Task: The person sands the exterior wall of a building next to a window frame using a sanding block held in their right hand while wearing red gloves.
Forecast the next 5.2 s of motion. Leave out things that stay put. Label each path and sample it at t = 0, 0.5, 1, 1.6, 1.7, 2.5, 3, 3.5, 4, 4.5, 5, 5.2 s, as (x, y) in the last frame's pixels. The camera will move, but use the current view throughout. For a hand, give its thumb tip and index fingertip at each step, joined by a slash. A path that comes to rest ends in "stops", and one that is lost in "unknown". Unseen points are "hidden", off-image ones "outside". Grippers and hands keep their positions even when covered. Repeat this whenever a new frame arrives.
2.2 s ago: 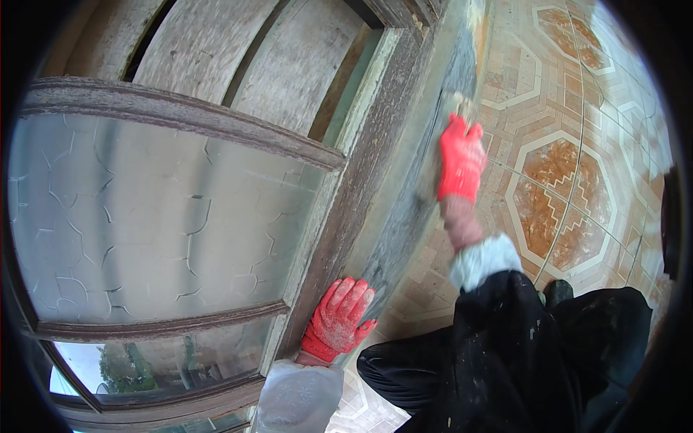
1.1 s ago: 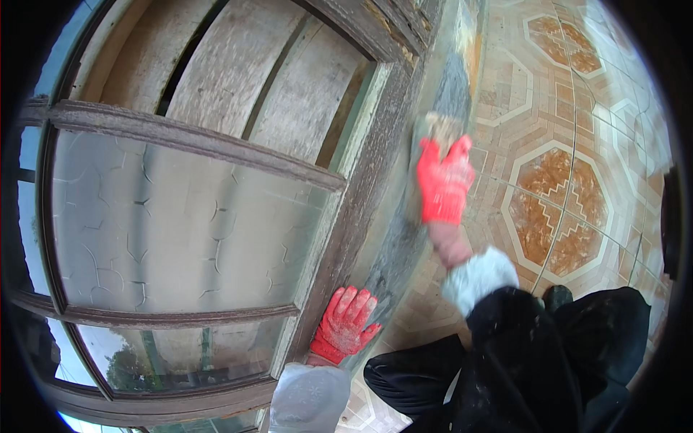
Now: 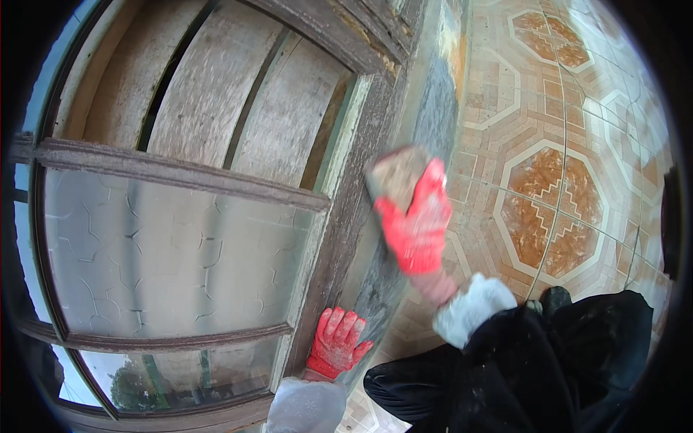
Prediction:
wooden sanding block: (401, 193) (464, 90) (435, 103) (422, 122) (443, 63) (451, 123) (467, 101) (476, 106) (464, 149) (431, 208) (452, 146) (454, 163)
right hand: (390, 209)/(426, 169) (452, 78)/(480, 89) (426, 102)/(461, 82) (416, 127)/(453, 89) (439, 58)/(474, 47) (446, 119)/(464, 114) (465, 90)/(480, 90) (465, 110)/(481, 103) (454, 136)/(469, 133) (438, 211)/(465, 184) (452, 141)/(468, 132) (449, 152)/(467, 131)

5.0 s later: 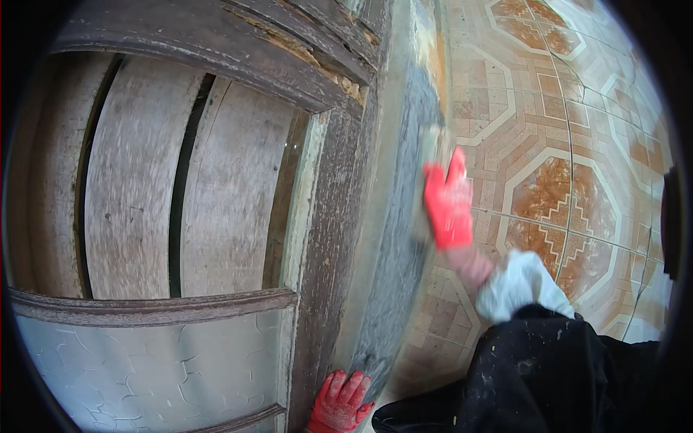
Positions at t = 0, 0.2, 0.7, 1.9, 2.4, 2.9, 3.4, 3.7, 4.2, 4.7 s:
wooden sanding block: (432, 179) (437, 198) (419, 230) (419, 131) (402, 192) (383, 239) (394, 288) (419, 181) (371, 283) (357, 350)
right hand: (432, 173)/(449, 157) (430, 186)/(448, 156) (418, 217)/(443, 180) (421, 133)/(442, 110) (395, 197)/(431, 148) (376, 253)/(407, 179) (376, 302)/(410, 253) (396, 196)/(432, 169) (363, 284)/(411, 239) (350, 354)/(384, 313)

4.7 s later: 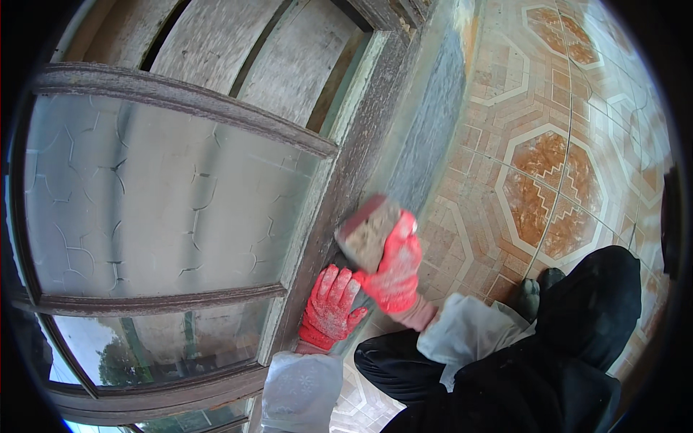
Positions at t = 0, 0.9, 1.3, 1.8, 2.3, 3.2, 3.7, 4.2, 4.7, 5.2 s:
wooden sanding block: (370, 235) (426, 178) (434, 145) (417, 209) (395, 246) (411, 231) (433, 172) (443, 151) (431, 146) (453, 140)
left hand: (367, 309)/(355, 280) (361, 308)/(351, 280) (362, 307)/(354, 279) (364, 308)/(358, 280) (364, 306)/(359, 278) (365, 307)/(360, 279) (360, 310)/(353, 286) (359, 315)/(354, 299) (363, 299)/(355, 274) (364, 304)/(359, 280)
right hand: (360, 243)/(403, 197) (413, 177)/(441, 168) (423, 142)/(449, 138) (402, 215)/(431, 193) (396, 240)/(413, 226) (404, 226)/(425, 210) (428, 159)/(447, 152) (434, 150)/(461, 129) (423, 139)/(458, 130) (457, 124)/(481, 132)

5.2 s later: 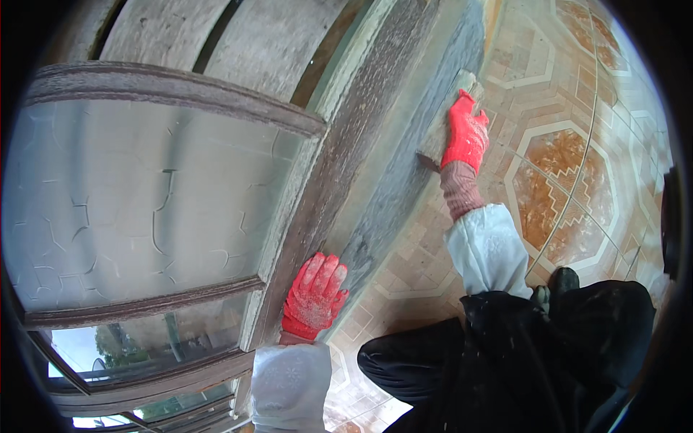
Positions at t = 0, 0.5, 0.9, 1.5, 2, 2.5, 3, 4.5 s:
wooden sanding block: (450, 119) (427, 153) (378, 251) (380, 249) (400, 203) (442, 124) (459, 88) (448, 84)
right hand: (457, 102)/(483, 113) (418, 136)/(454, 127) (362, 254)/(409, 225) (371, 252)/(409, 235) (387, 202)/(420, 185) (434, 119)/(457, 127) (459, 65)/(470, 81) (433, 84)/(470, 72)

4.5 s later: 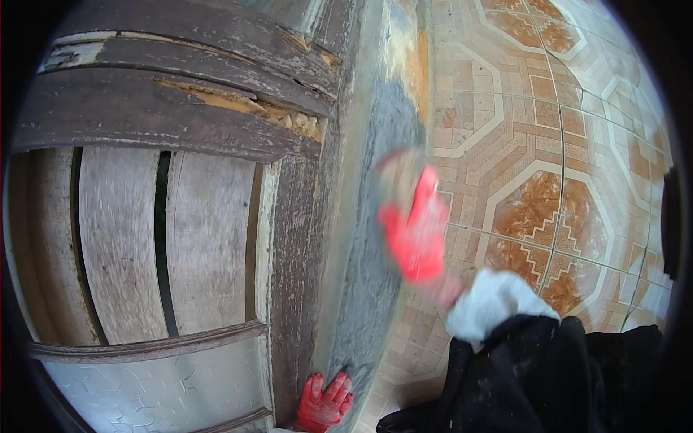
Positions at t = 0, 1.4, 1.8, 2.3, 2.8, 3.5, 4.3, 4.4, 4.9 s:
wooden sanding block: (400, 197) (388, 131) (345, 249) (373, 175) (394, 141) (400, 234) (404, 254) (421, 175) (389, 308)
right hand: (383, 204)/(420, 171) (383, 139)/(410, 100) (335, 266)/(372, 204) (357, 194)/(395, 156) (386, 123)/(411, 120) (384, 248)/(414, 215) (397, 267)/(412, 236) (420, 153)/(428, 162) (385, 315)/(399, 287)

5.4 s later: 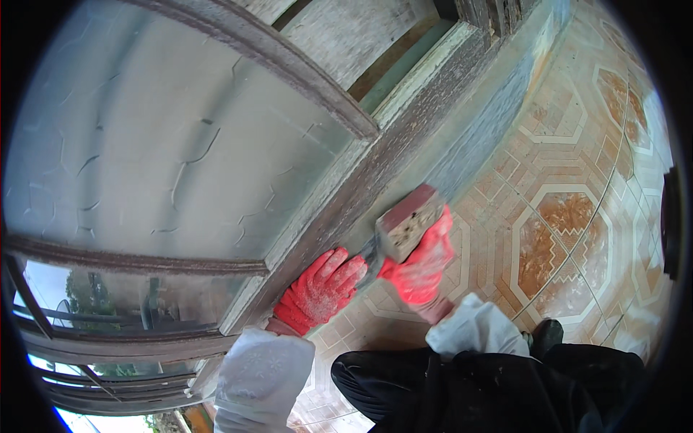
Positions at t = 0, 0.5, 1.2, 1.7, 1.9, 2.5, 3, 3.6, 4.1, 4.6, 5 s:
wooden sanding block: (409, 225) (400, 232) (466, 166) (430, 212) (416, 225) (376, 253) (376, 252) (442, 134) (473, 86) (489, 50) (452, 114)
left hand: (351, 290)/(360, 267) (352, 271)/(360, 244) (415, 287)/(397, 265) (421, 235)/(441, 219) (402, 240)/(416, 223) (398, 240)/(356, 254) (421, 222)/(414, 213) (481, 146)/(495, 114) (506, 96)/(521, 75) (518, 68)/(535, 48) (485, 130)/(502, 115)
right hand: (391, 230)/(439, 197) (368, 248)/(432, 200) (451, 159)/(483, 142) (440, 207)/(451, 213) (465, 232)/(460, 222) (530, 218)/(525, 203) (521, 215)/(520, 203) (554, 156)/(548, 152) (569, 151)/(557, 151) (577, 148)/(565, 151) (585, 152)/(570, 163)

